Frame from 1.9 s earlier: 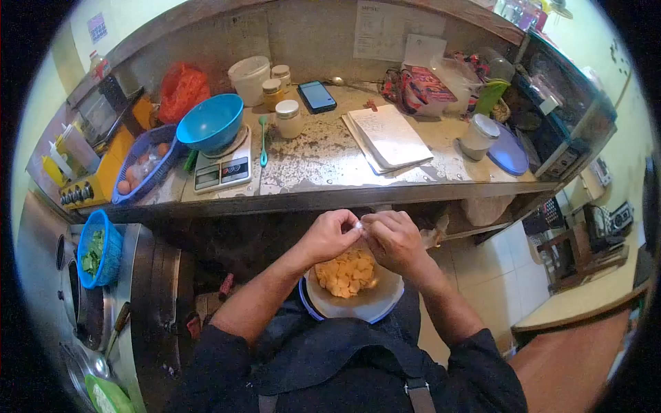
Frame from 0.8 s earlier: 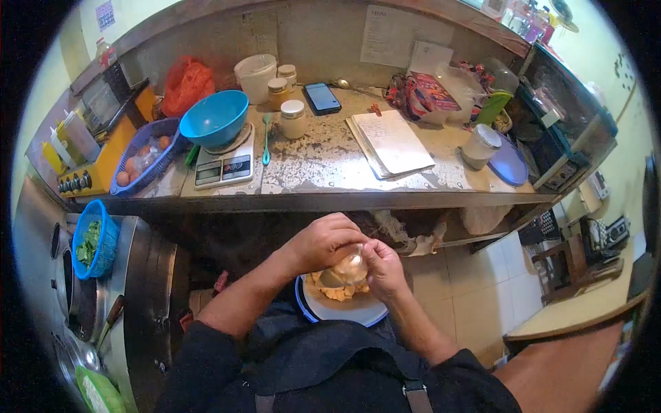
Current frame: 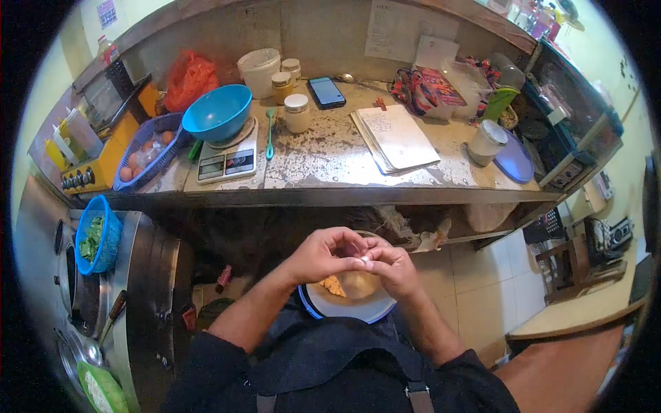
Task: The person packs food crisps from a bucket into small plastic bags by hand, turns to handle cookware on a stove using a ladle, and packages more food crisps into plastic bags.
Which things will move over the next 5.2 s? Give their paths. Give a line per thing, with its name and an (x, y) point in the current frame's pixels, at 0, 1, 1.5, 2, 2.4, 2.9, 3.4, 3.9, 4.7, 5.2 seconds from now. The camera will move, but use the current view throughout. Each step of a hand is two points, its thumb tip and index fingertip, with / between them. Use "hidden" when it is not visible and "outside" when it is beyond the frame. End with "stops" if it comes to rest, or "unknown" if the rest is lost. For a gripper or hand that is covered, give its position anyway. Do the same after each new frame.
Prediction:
knotted plastic bag of crisps: (358, 281) (360, 282) (380, 271) (378, 257) (441, 131) (450, 128) stops
left hand: (363, 263)/(363, 256) (358, 274)/(358, 266) (359, 266)/(358, 234) (358, 285)/(356, 241) (311, 199)/(308, 183) (333, 181)/(327, 171) stops
right hand: (366, 265)/(361, 262) (367, 265)/(361, 267) (379, 248)/(380, 241) (398, 211)/(396, 210) (433, 137)/(436, 123) (351, 265)/(348, 260) (342, 256)/(345, 256) (343, 259)/(345, 259) (347, 266)/(347, 261) (394, 358)/(385, 350)

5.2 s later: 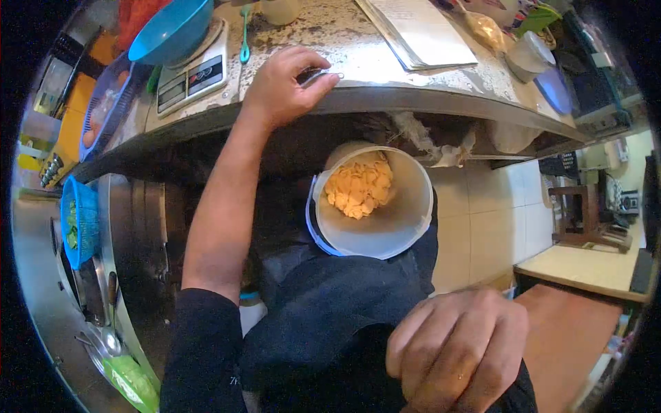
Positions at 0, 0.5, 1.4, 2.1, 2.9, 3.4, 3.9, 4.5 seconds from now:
white bucket of crisps with blue handle: (372, 201) (372, 201) (372, 201) (372, 201) (346, 179) (346, 181) (347, 186) (350, 185)
left hand: (334, 78)/(323, 68) (330, 75)/(322, 65) (333, 80)/(323, 73) (314, 200)/(307, 178) (279, 183)/(283, 173) (279, 184)/(285, 174) (280, 189)/(287, 182) (281, 190)/(288, 183)
right hand: outside (342, 197)/(334, 198) (365, 229)/(366, 215) (507, 295)/(505, 269) (398, 207)/(414, 176) (344, 168)/(341, 162) (327, 164)/(326, 158) (324, 168)/(326, 162)

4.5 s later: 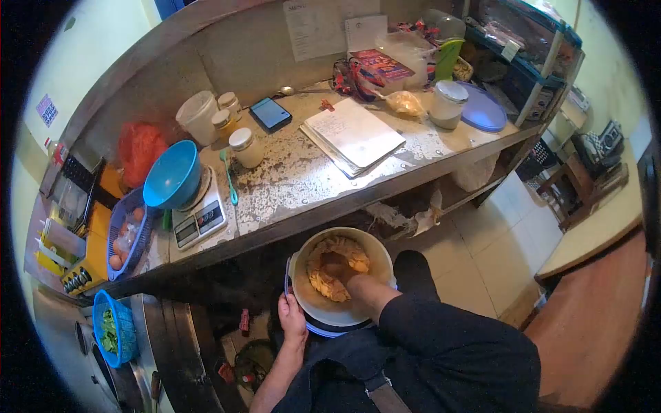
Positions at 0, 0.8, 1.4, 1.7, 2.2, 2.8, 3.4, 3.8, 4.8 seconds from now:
white bucket of crisps with blue handle: (340, 277) (318, 259) (315, 249) (321, 248) stops
single pale crisp: hidden (364, 228) (410, 401) hidden hidden hidden hidden hidden hidden
left hand: (289, 294)/(294, 288) (267, 262)/(274, 257) (274, 252)/(272, 251) (282, 281)/(272, 277) (234, 380)/(244, 341) unknown
right hand: (320, 269)/(321, 264) (371, 228)/(367, 226) (452, 387)/(441, 386) (417, 372)/(407, 369) (354, 259)/(350, 247) (410, 273)/(409, 263) (406, 271)/(411, 256) (402, 269)/(404, 253) (585, 40)/(587, 39)

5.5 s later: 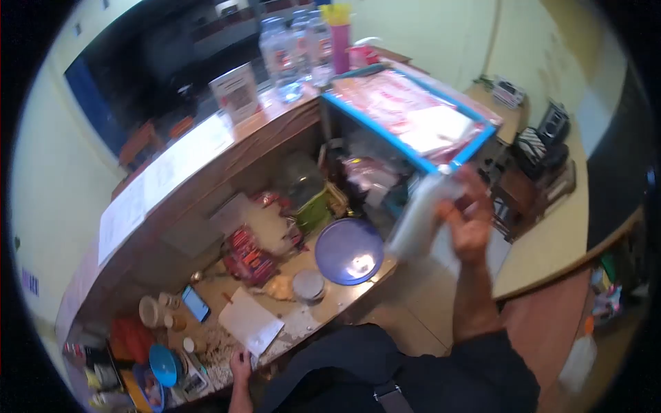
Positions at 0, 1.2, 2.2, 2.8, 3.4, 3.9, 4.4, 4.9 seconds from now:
pack of plastic bags with red label: (421, 215) (246, 340) (242, 344) (241, 345) (241, 348) (236, 347) stops
small clear plastic bag: hidden hidden hidden hidden hidden (253, 369) (269, 376) (326, 393)
left hand: (247, 352)/(247, 354) (248, 366)/(236, 354) (242, 351)/(240, 349) (244, 352)/(243, 348) (247, 354)/(246, 350) (243, 352)/(240, 347) (242, 349)/(239, 341) (271, 389)/(266, 388)
right hand: (437, 206)/(450, 177) (255, 355)/(249, 350) (254, 353)/(248, 349) (253, 350)/(254, 348) (256, 359)/(253, 357) (269, 371)/(270, 369) (287, 378)/(288, 377) (319, 378)/(320, 371)

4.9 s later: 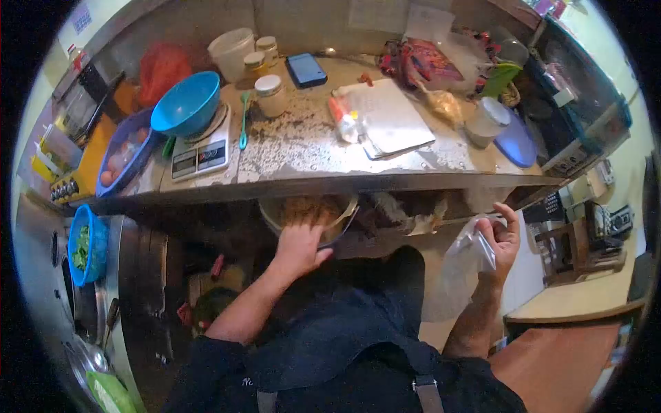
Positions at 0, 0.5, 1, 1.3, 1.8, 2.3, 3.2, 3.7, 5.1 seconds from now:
white bucket of crisps with blue handle: (309, 217) (324, 253) (319, 265) stops
small clear plastic bag: (465, 263) (371, 266) (323, 298) (313, 282) (287, 265) (287, 268) (296, 270) (301, 283) (327, 263)
left hand: (333, 235)/(325, 229) (337, 309)/(335, 301) (325, 307)/(323, 298) (294, 281)/(291, 281) (266, 262)/(271, 257) (277, 265)/(274, 259) (286, 262)/(278, 262) (293, 271)/(290, 269) (329, 265)/(331, 252)
right hand: (484, 220)/(495, 206) (393, 243)/(396, 214) (322, 298)/(321, 283) (331, 288)/(332, 274) (333, 261)/(332, 256) (327, 262)/(328, 260) (347, 273)/(352, 272) (362, 377)/(350, 361) (322, 287)/(319, 282)

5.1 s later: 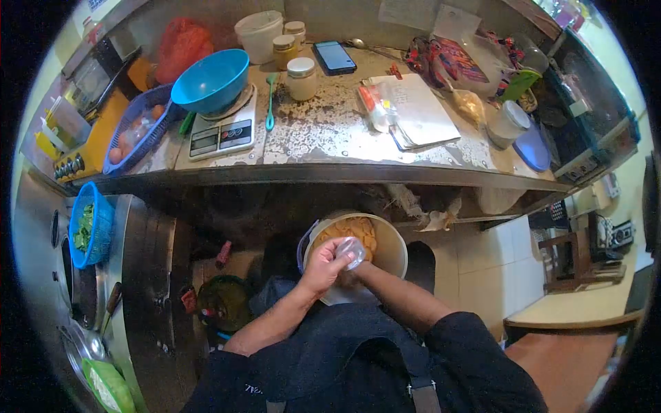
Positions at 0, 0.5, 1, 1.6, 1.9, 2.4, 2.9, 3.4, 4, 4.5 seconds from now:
small clear plastic bag: (350, 252) (348, 249) (351, 251) (348, 252) (353, 251) (351, 262) (342, 283) (340, 286) (347, 268) (356, 263)
small handful of crisps: hidden (371, 269) (367, 250) (370, 247) (366, 254) (349, 264) hidden hidden hidden hidden
small handful of crisps: hidden hidden hidden hidden hidden hidden hidden hidden (376, 263) (356, 264)
left hand: (352, 254)/(354, 241) (347, 249)/(350, 237) (357, 262)/(354, 240) (353, 251)/(351, 240) (357, 259)/(354, 242) (360, 266)/(354, 250) (344, 279)/(342, 274) (338, 282)/(339, 274) (344, 267)/(343, 255) (343, 253)/(352, 249)
right hand: (335, 279)/(332, 273) (372, 260)/(365, 256) (371, 253)/(366, 240) (366, 255)/(372, 240) (362, 261)/(368, 250) (361, 273)/(361, 263) (339, 258)/(341, 246) (340, 286)/(344, 281) (369, 271)/(370, 267) (374, 277)/(369, 264)

